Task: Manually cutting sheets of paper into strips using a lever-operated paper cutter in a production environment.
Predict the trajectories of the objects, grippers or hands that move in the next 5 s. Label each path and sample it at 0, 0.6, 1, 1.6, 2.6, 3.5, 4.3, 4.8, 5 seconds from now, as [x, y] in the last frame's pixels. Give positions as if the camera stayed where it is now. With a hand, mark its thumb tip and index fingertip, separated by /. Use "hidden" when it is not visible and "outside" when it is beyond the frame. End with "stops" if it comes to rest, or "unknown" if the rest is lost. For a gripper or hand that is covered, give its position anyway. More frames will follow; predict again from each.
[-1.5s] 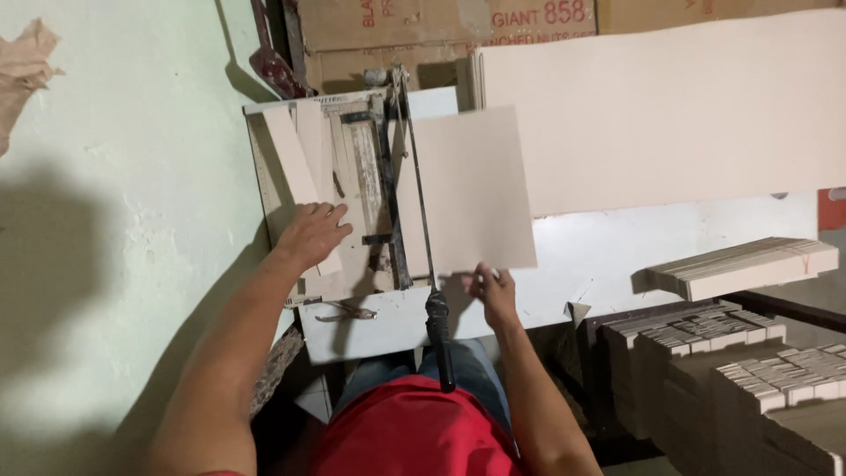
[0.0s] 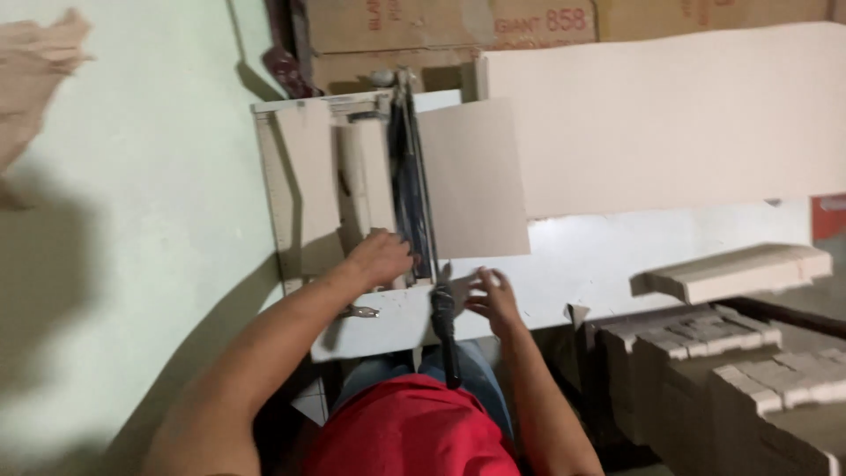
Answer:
short beige paper sheet: [472, 178] [461, 209] [453, 186] [459, 184] [466, 180] [446, 188] [454, 184] [448, 190] [458, 192]
beige paper strip: [374, 192] [313, 173] [315, 167] [315, 167] hidden hidden hidden hidden hidden
beige paper strip: hidden hidden hidden hidden hidden hidden hidden [361, 187] [323, 186]
left hand: [407, 258]/[403, 264] [327, 192]/[302, 155] [377, 199]/[347, 159] [409, 246]/[404, 189] [346, 242]/[346, 228] [419, 235]/[404, 181] [413, 238]/[411, 185] [390, 271]/[391, 269] [343, 254]/[343, 251]
right hand: [480, 268]/[487, 271] [484, 277]/[487, 286] [471, 254]/[467, 262] [413, 334]/[443, 282] [514, 241]/[519, 220] [487, 247]/[492, 227] [431, 322]/[452, 280] [480, 245]/[499, 225] [492, 241]/[494, 227]

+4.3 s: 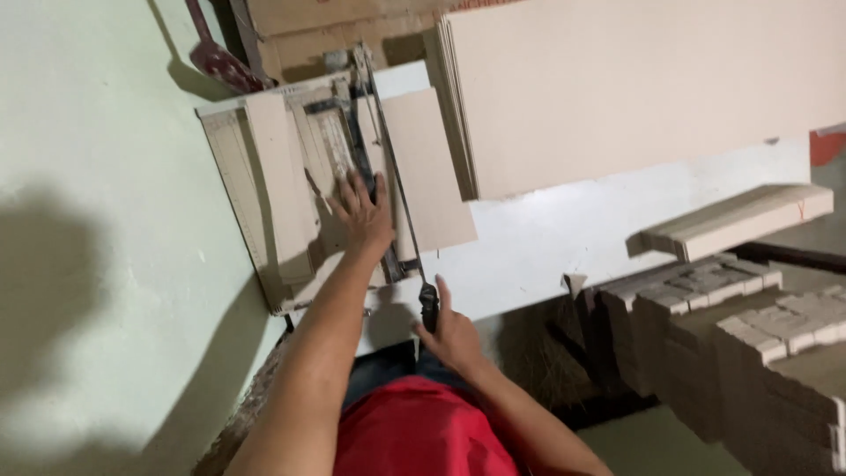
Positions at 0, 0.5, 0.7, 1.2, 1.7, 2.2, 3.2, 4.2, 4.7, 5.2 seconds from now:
short beige paper sheet: [426, 172] [421, 177] [431, 179] [408, 179] [405, 178] [405, 178] [411, 171] [401, 179] [401, 179] [411, 175]
beige paper strip: hidden [326, 188] [285, 193] [271, 196] [271, 196] [271, 196] hidden hidden hidden hidden
beige paper strip: hidden hidden hidden hidden hidden hidden [316, 192] [271, 189] stops
beige paper strip: hidden hidden hidden hidden hidden hidden hidden hidden [376, 171] [352, 204]
left hand: [390, 236]/[379, 180] [370, 274]/[371, 272] [318, 264]/[318, 262] [388, 230]/[372, 180] [377, 240]/[373, 173] [379, 232]/[367, 180] [372, 269]/[372, 270] [384, 244]/[370, 192] [389, 246]/[374, 188] [389, 280]/[382, 282]
right hand: [420, 325]/[436, 278] [462, 232]/[480, 208] [474, 227]/[474, 211] [448, 230]/[448, 213] [397, 329]/[430, 271] [410, 333]/[418, 283] [416, 241]/[452, 202] [427, 243]/[435, 219] [421, 323]/[429, 280] [421, 236]/[438, 231]

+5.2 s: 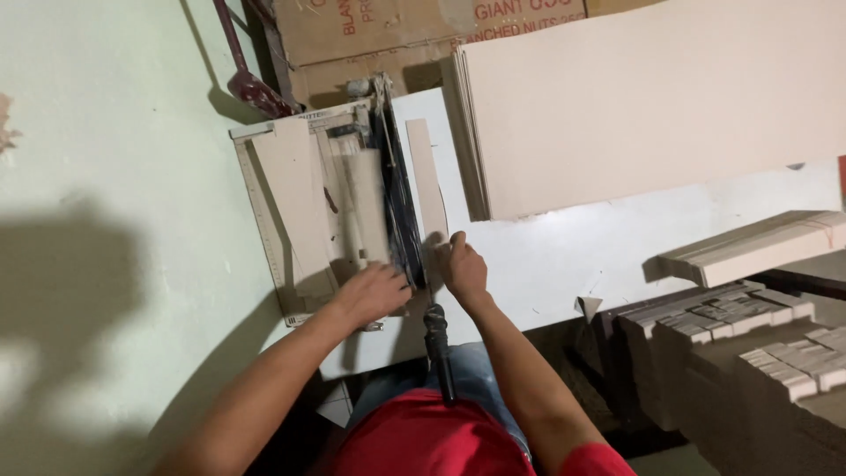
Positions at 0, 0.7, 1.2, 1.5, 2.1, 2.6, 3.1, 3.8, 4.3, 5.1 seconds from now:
short beige paper sheet: [427, 192] [413, 225] [397, 205] [399, 202] [397, 205] [397, 205] [375, 224] [287, 207] [303, 192] [301, 195]
beige paper strip: [370, 218] [305, 198] [306, 197] [306, 197] [306, 197] [306, 197] [306, 197] hidden hidden hidden
left hand: [403, 292]/[396, 294] [318, 222]/[265, 196] [340, 225]/[318, 187] [408, 257]/[394, 206] [392, 258]/[391, 203] [400, 250]/[396, 203] [397, 285]/[390, 290] [263, 158]/[263, 152] [318, 211]/[280, 199] [330, 237]/[287, 223]
right hand: [436, 250]/[452, 247] [431, 281]/[435, 277] [426, 237]/[428, 224] [427, 249]/[416, 230] [423, 348]/[439, 299] [410, 349]/[439, 291] [514, 341]/[527, 316] [569, 365]/[573, 356] [562, 369]/[569, 357] [557, 449]/[564, 438]

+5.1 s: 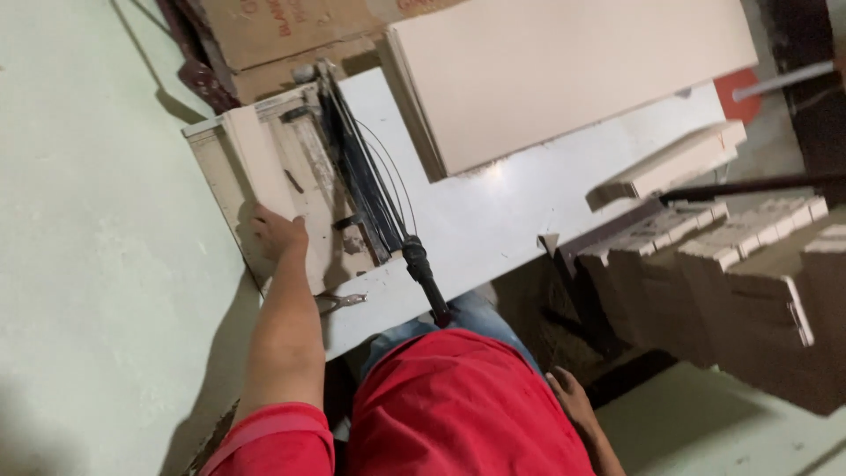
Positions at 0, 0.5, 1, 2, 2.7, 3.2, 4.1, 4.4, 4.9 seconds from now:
long beige paper sheet: [575, 63] [575, 63] [582, 69] [583, 56] [589, 46] [597, 39] [634, 50] [596, 92] [590, 101]
left hand: [299, 215]/[255, 208] [364, 162]/[330, 139] [482, 160]/[450, 151] [478, 146]/[449, 151] [468, 141]/[450, 141] [471, 130]/[448, 131] [545, 197]/[540, 170] [373, 291]/[356, 276] [347, 361]/[340, 353]
right hand: [548, 373]/[553, 366] [542, 274]/[547, 266] [554, 143]/[554, 142] [548, 145]/[541, 143] [549, 121]/[552, 130] [559, 109]/[560, 116] [585, 149]/[580, 164] [530, 211]/[529, 215] [520, 304]/[515, 309]

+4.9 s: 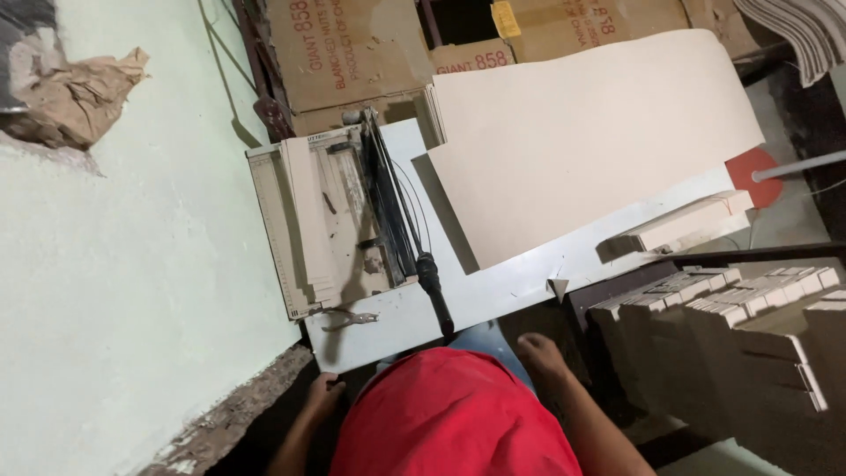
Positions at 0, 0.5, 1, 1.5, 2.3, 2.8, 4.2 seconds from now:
long beige paper sheet: [595, 165] [595, 165] [588, 165] [580, 164] [544, 139] [522, 134] [553, 133]
left hand: [347, 380]/[342, 372] [342, 360]/[336, 353] [355, 349]/[349, 344] [366, 336]/[361, 332] [392, 226]/[376, 200] [382, 235]/[376, 190] [325, 248]/[327, 239]
right hand: [520, 339]/[515, 344] [526, 258]/[539, 264] [498, 247]/[511, 255] [493, 260]/[503, 267] [444, 237]/[445, 250] [427, 243]/[435, 251] [493, 229]/[494, 239]

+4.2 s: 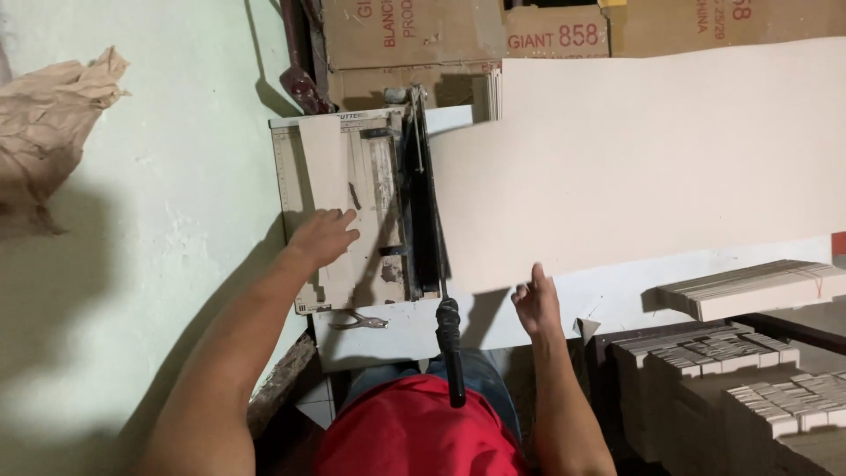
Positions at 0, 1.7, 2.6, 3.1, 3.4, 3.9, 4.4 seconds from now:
paper cutter lever with black handle: [446, 296] [446, 296] [446, 296] [439, 279] [449, 288] [442, 292] [442, 292]
long beige paper sheet: [641, 182] [659, 180] [648, 168] [648, 168] [648, 168] [662, 183] [635, 182]
beige paper strip: hidden [397, 205] [327, 185] [327, 185] [327, 185] hidden hidden
beige paper strip: hidden hidden hidden [424, 182] [424, 182] [378, 207] [337, 194]
left hand: [344, 248]/[348, 238] [405, 250]/[399, 248] [420, 244]/[410, 193] [416, 246]/[413, 190] [434, 252]/[422, 195] [374, 261]/[372, 269] [381, 245]/[383, 235]
right hand: [534, 263]/[532, 272] [528, 258]/[540, 272] [479, 271]/[478, 279] [444, 330]/[450, 292] [486, 312]/[468, 285] [545, 257]/[545, 269] [509, 262]/[506, 266]

